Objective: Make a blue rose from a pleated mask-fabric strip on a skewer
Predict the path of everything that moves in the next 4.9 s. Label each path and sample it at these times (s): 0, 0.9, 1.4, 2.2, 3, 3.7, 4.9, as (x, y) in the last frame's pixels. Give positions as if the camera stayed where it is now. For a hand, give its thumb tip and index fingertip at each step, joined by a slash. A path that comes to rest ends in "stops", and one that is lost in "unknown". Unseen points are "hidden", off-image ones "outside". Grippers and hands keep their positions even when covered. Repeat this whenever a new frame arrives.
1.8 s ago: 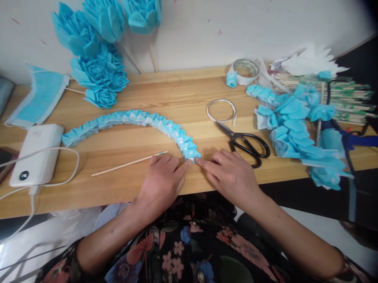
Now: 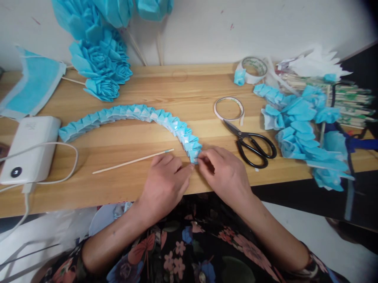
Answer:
right hand: (200, 159)/(201, 161) (201, 159)/(202, 165) (212, 157)/(209, 155) (206, 161)/(204, 154) (198, 165)/(191, 155) stops

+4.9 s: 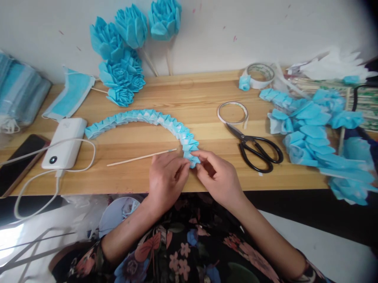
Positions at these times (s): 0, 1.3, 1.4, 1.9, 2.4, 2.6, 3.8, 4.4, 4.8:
left hand: (186, 163)/(189, 168) (188, 165)/(190, 169) (187, 164)/(189, 168) (188, 163)/(190, 167) (200, 163)/(196, 171) (202, 165)/(198, 170) (196, 163)/(192, 174) stops
right hand: (199, 165)/(191, 156) (199, 166)/(190, 156) (199, 165)/(192, 155) (204, 159)/(199, 148) (205, 164)/(197, 154) (207, 166)/(196, 158) (209, 162)/(205, 159) (200, 165)/(199, 170) (199, 165)/(199, 169)

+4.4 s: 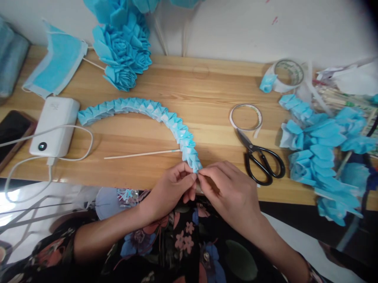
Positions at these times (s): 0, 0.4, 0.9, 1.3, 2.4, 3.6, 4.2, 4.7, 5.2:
wooden skewer: (142, 154) (142, 154) (142, 154) (142, 154) (142, 154) (142, 154) (146, 153) (174, 170) (172, 165)
small white tape backing piece: (204, 170) (206, 169) (208, 168) (249, 185) (266, 217) hidden hidden hidden hidden
left hand: (200, 172)/(196, 181) (200, 172)/(195, 180) (199, 172)/(195, 182) (200, 174)/(196, 178) (199, 182)/(199, 187) (267, 254)/(281, 270) (139, 154)/(137, 155) (161, 169)/(160, 169) (163, 164)/(162, 164)
right hand: (204, 175)/(201, 178) (203, 174)/(202, 178) (216, 168)/(213, 173) (253, 187)/(248, 188) (274, 224)/(269, 226) (280, 185)/(262, 180) (217, 172)/(207, 163) (220, 170)/(209, 165) (220, 170)/(210, 165)

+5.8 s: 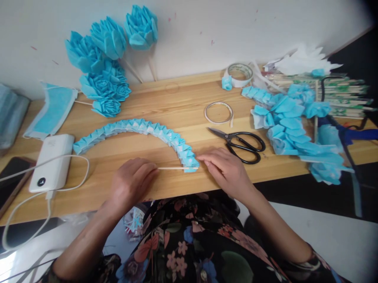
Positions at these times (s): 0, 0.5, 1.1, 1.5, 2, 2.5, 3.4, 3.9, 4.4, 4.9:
wooden skewer: (164, 168) (164, 169) (164, 171) (163, 171) (163, 171) (163, 173) (160, 185) (157, 193) stops
left hand: (156, 170)/(155, 170) (156, 170)/(155, 171) (156, 173)/(157, 175) (156, 172)/(158, 175) (158, 172)/(157, 176) (158, 176)/(158, 177) (156, 187)/(157, 186) (154, 198)/(156, 197) stops
right hand: (207, 162)/(198, 160) (207, 162)/(197, 160) (207, 162)/(196, 160) (208, 163)/(198, 160) (203, 177)/(196, 174) (200, 173)/(193, 170) (193, 174)/(188, 171) (188, 174)/(187, 173) (160, 119)/(157, 121) (113, 120)/(117, 123)

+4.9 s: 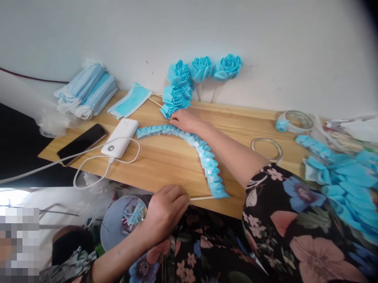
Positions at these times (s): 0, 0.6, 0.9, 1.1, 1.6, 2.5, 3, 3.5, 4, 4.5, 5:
pleated blue mask-fabric strip: (185, 136) (205, 149) (227, 139) (232, 132) (230, 135) (234, 142) stops
wooden skewer: (193, 199) (196, 203) (202, 198) (204, 180) (201, 181) (199, 192) (202, 194) (200, 191) (199, 189) (198, 185) (198, 184)
left hand: (189, 201)/(189, 203) (193, 205)/(189, 209) (199, 197)/(193, 202) (199, 181)/(195, 187) (197, 179)/(195, 184) (193, 190)/(192, 193) (197, 194)/(198, 195) unknown
right hand: (172, 122)/(172, 125) (191, 131)/(191, 133) (226, 126)/(226, 128) (232, 121)/(231, 123) (224, 112)/(222, 115) (255, 143)/(238, 142) (247, 178)/(233, 176) (246, 178)/(233, 176) (247, 178)/(235, 176) (247, 196)/(238, 189) (229, 199)/(229, 194)

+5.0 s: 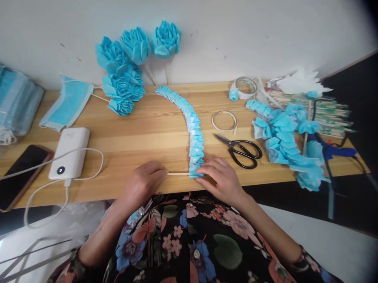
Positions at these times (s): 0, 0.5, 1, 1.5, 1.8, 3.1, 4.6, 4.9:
wooden skewer: (170, 174) (170, 172) (170, 171) (170, 165) (171, 161) (170, 165) (171, 158) (173, 158)
left hand: (165, 177)/(167, 176) (163, 175)/(167, 175) (163, 174)/(167, 173) (163, 164)/(165, 166) (164, 160)/(166, 164) (164, 165)/(166, 167) (168, 157)/(171, 159) (169, 157)/(172, 159)
right hand: (199, 177)/(198, 173) (209, 164)/(205, 163) (215, 161)/(209, 160) (216, 161)/(209, 161) (216, 161)/(209, 161) (213, 164)/(205, 163) unknown

